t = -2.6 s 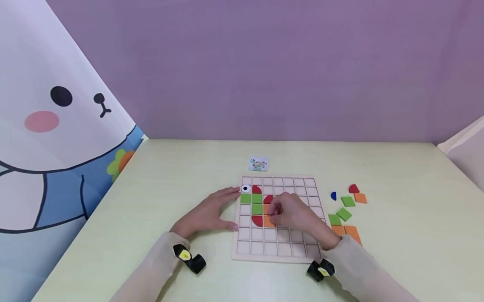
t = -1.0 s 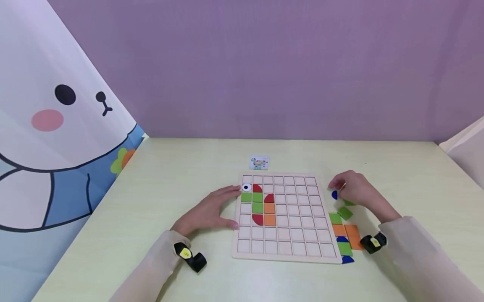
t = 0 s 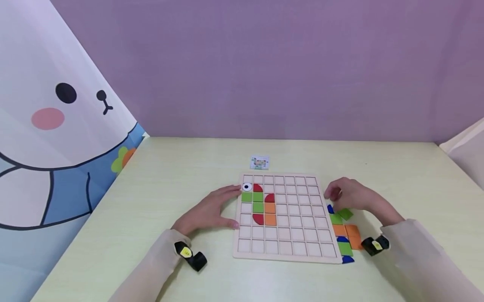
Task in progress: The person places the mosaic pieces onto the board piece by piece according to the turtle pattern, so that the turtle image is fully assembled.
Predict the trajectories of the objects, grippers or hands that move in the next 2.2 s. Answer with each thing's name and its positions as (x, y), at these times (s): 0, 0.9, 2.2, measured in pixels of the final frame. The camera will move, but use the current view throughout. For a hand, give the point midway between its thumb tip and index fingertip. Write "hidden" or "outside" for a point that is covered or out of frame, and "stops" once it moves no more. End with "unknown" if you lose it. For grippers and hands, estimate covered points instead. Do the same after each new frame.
blue semicircle tile: (330, 209) (331, 206) (296, 221)
right hand: (328, 206) (328, 208) (296, 220)

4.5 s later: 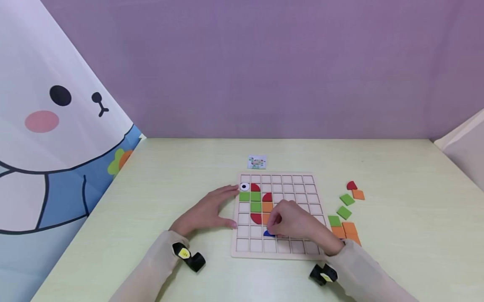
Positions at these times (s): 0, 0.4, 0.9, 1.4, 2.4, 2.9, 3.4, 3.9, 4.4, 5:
green square tile: (344, 213) (344, 213) (344, 213) (344, 213) (344, 213) (339, 212) (335, 208) (316, 198) (303, 193) (286, 191)
right hand: (267, 231) (267, 231) (269, 231) (306, 215) (341, 214) (339, 214) (335, 209) (315, 197) (301, 190) (285, 189)

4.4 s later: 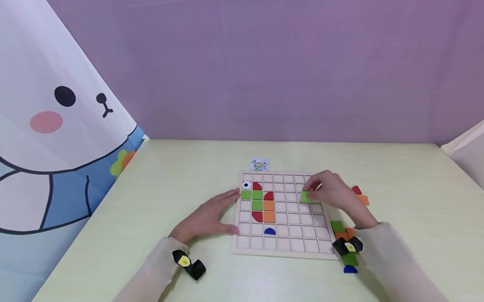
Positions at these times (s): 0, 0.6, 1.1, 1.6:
green square tile: (306, 197) (289, 195) (280, 196) (280, 196)
right hand: (304, 194) (287, 192) (279, 193) (278, 194)

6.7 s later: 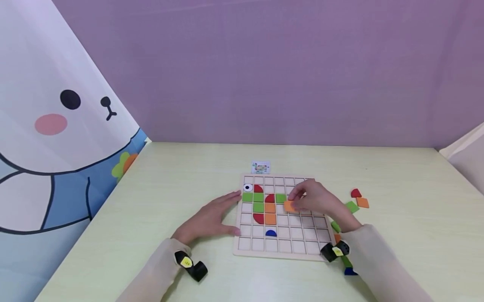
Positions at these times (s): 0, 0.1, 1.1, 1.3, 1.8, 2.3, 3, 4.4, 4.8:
right hand: (289, 203) (287, 204) (282, 207) (282, 207) (288, 205) (312, 203) (335, 220) (334, 227) (331, 219)

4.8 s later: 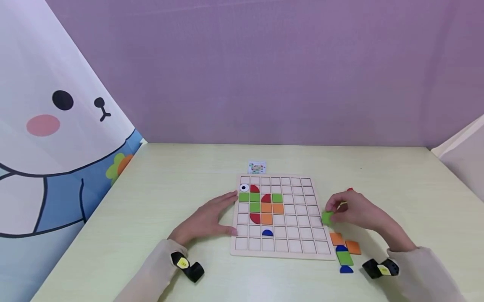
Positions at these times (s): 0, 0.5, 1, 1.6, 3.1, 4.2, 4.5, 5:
green square tile: (327, 218) (306, 215) (289, 216) (279, 219) stops
right hand: (327, 218) (304, 213) (288, 213) (279, 217) (277, 220) (337, 204) (354, 206) (360, 205)

